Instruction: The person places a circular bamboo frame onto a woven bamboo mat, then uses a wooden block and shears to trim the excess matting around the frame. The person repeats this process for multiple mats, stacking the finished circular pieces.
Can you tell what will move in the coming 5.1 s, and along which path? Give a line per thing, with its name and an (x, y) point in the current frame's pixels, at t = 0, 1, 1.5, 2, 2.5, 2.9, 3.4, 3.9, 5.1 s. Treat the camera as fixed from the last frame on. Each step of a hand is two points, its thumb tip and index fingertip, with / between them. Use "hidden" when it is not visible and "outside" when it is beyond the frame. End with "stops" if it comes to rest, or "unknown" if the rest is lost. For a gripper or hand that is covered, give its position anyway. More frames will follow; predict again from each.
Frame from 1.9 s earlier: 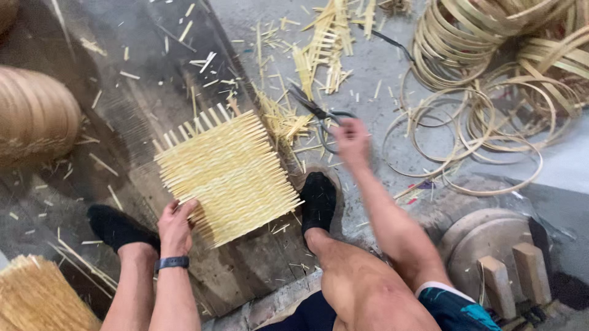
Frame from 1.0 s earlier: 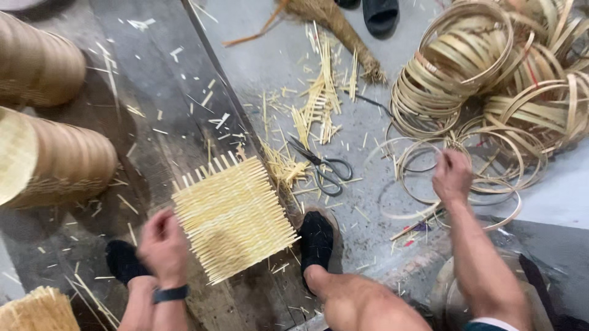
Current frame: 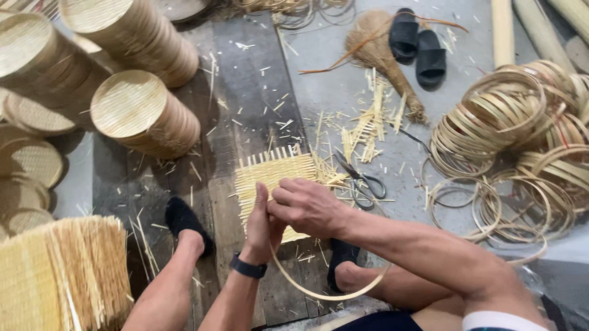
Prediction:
thin bamboo hoop: (328, 244) (289, 196) (285, 189) (287, 198) (307, 188) (306, 187) (286, 184) (284, 189) (281, 199)
left hand: (257, 185)/(287, 199) (230, 177)/(237, 187) (228, 178)/(235, 187) (234, 168)/(240, 179) (266, 183)/(280, 174) (266, 182)/(278, 175) (247, 192)/(246, 195) (251, 199)/(246, 198) (249, 208)/(243, 206)
right hand: (278, 215)/(277, 208) (313, 149)/(319, 170) (316, 145)/(315, 165) (307, 156)/(315, 175) (314, 161)/(310, 175) (319, 158)/(314, 172) (310, 170)/(314, 166) (309, 174)/(308, 165) (305, 181)/(308, 176)

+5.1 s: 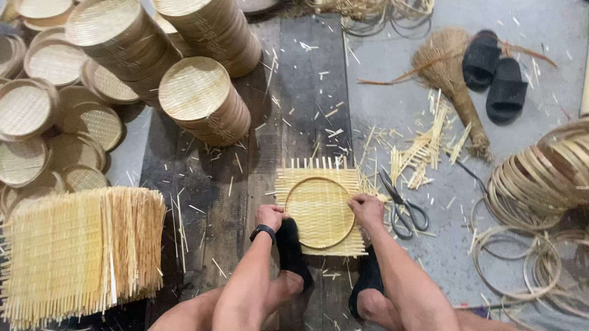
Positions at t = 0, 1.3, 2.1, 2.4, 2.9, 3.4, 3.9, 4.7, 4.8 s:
woven bamboo mat: (320, 211) (320, 211) (323, 209) (324, 207) (317, 211) (314, 217) (312, 217) (317, 222) (317, 214)
left hand: (288, 215)/(283, 211) (286, 214)/(282, 212) (310, 183)/(308, 185) (310, 183)/(308, 184) (308, 184)/(308, 187) (309, 189)/(302, 190) (285, 202)/(284, 206) (296, 213)/(290, 207) (294, 210)/(288, 202)
right hand: (350, 202)/(353, 198) (352, 203)/(357, 202) (303, 250)/(304, 222) (299, 241)/(296, 221) (319, 185)/(322, 183) (319, 170)/(310, 174) (291, 186)/(305, 190) (346, 217)/(350, 221) (348, 210)/(352, 213)

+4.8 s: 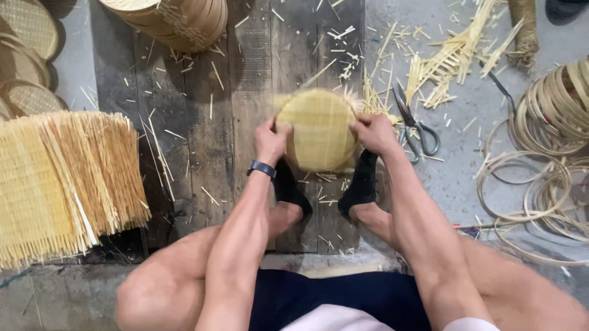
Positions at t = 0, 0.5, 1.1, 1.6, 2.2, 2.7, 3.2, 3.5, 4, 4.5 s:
large metal shears: (410, 124) (410, 124) (410, 124) (410, 124) (401, 135) (399, 141) (371, 128) (367, 126) (359, 122) (352, 121)
woven bamboo mat: (317, 130) (326, 125) (328, 125) (323, 125) (321, 131) (321, 128) (323, 133) (324, 133) (324, 135) (321, 140)
round wooden block with handle: hidden (327, 126) (325, 128) (323, 127) (321, 129) (319, 129) (322, 133) (323, 132) (323, 134) (323, 138)
left hand: (289, 125)/(282, 114) (285, 145)/(289, 139) (266, 130)/(266, 124) (298, 132)/(289, 124) (328, 144)/(306, 112) (337, 142)/(303, 108) (333, 152)/(311, 108) (333, 152)/(313, 108) (328, 157)/(316, 108) (319, 162)/(327, 116)
right hand: (354, 124)/(358, 127) (372, 112)/(367, 111) (316, 145)/(324, 101) (342, 128)/(348, 95) (402, 164)/(416, 151) (394, 156)/(409, 154) (384, 139)/(392, 129) (369, 138)/(388, 129) (369, 132)/(382, 123) (365, 129)/(377, 120)

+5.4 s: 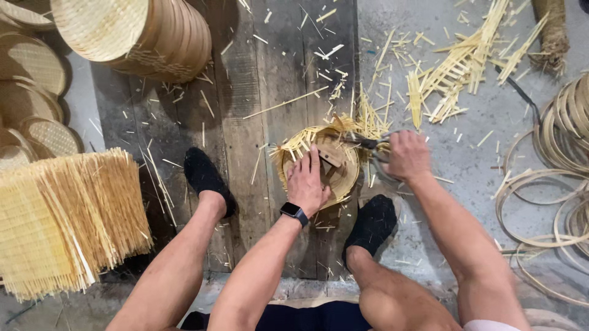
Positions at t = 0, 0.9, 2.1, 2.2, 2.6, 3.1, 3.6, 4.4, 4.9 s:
large metal shears: (372, 144) (382, 140) (364, 135) (360, 135) (403, 144) (429, 133) stops
thin bamboo hoop: (318, 167) (316, 157) (322, 163) (322, 162) (326, 162) (343, 170) (339, 172) (342, 170) (343, 166)
woven bamboo mat: (318, 165) (314, 156) (320, 161) (320, 160) (323, 160) (342, 167) (339, 169) (342, 168) (343, 164)
round wooden block with handle: (321, 165) (317, 157) (323, 163) (323, 162) (327, 163) (344, 172) (338, 176) (341, 172) (344, 168)
left hand: (326, 187)/(310, 145) (337, 168)/(294, 136) (330, 190)/(316, 138) (329, 190)/(317, 137) (325, 193)/(331, 139) (342, 181)/(340, 138) (323, 150)/(312, 140) (330, 145)/(320, 135) (343, 196)/(348, 150)
right hand: (378, 154)/(396, 144) (393, 149)/(402, 141) (365, 153)/(386, 134) (361, 151)/(381, 138) (401, 156)/(414, 155) (358, 149)/(364, 139) (357, 153)/(358, 142) (357, 151)/(359, 142) (424, 166)/(440, 149)

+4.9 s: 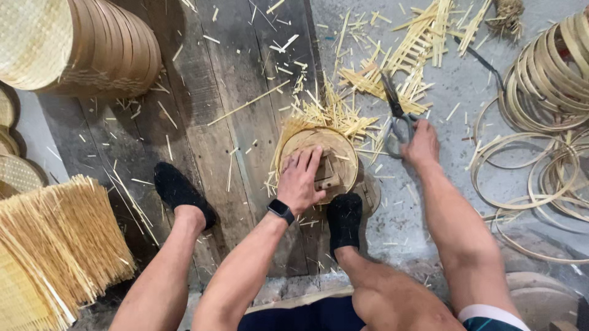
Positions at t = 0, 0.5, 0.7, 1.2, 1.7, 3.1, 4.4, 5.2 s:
large metal shears: (399, 114) (395, 120) (378, 145) (352, 141) (349, 136) (338, 130) (344, 135) (353, 135)
thin bamboo hoop: (318, 165) (301, 155) (298, 157) (301, 162) (299, 162) (300, 163) (299, 166) (300, 170)
woven bamboo mat: (317, 163) (300, 153) (296, 155) (299, 161) (298, 160) (300, 162) (299, 166) (300, 170)
round wooden block with handle: (318, 166) (302, 156) (299, 159) (302, 163) (300, 164) (301, 162) (300, 167) (301, 171)
left hand: (323, 195)/(319, 148) (307, 181)/(297, 137) (309, 182)/(297, 139) (312, 185)/(297, 142) (308, 188)/(300, 143) (306, 186)/(315, 147) (315, 185)/(308, 157) (309, 198)/(318, 166)
right hand: (404, 148)/(417, 128) (391, 158)/(402, 147) (375, 160)/(392, 151) (373, 147)/(379, 142) (369, 139)/(375, 132) (352, 137)/(366, 128) (365, 140)/(369, 131) (358, 149)/(375, 136)

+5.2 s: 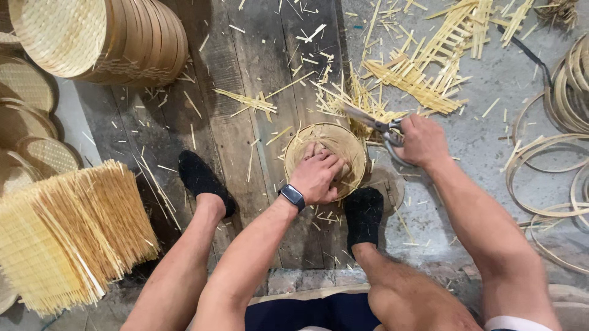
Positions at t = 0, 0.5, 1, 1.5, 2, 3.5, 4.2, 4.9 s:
large metal shears: (382, 128) (396, 121) (422, 104) stops
thin bamboo hoop: (325, 162) (326, 163) (328, 168) (327, 168) (329, 161) (329, 143) (339, 146) (311, 141)
woven bamboo mat: (325, 162) (326, 163) (328, 168) (327, 168) (329, 161) (329, 143) (338, 144) (311, 141)
round wooden block with handle: (326, 163) (327, 164) (328, 172) (327, 171) (328, 163) (328, 142) (345, 153) (416, 140)
left hand: (332, 191)/(343, 159) (336, 189)/(345, 159) (322, 136)/(319, 130) (319, 135)/(313, 131) (291, 159)/(285, 159) (315, 176)/(312, 169) (324, 164)/(320, 145) (275, 145)/(277, 141)
right hand: (387, 142)/(406, 130) (400, 133)/(416, 129) (359, 153)/(362, 150) (358, 150)/(361, 147) (364, 159)/(366, 157) (361, 159)/(364, 149) (356, 156)/(349, 144) (435, 143)/(423, 129)

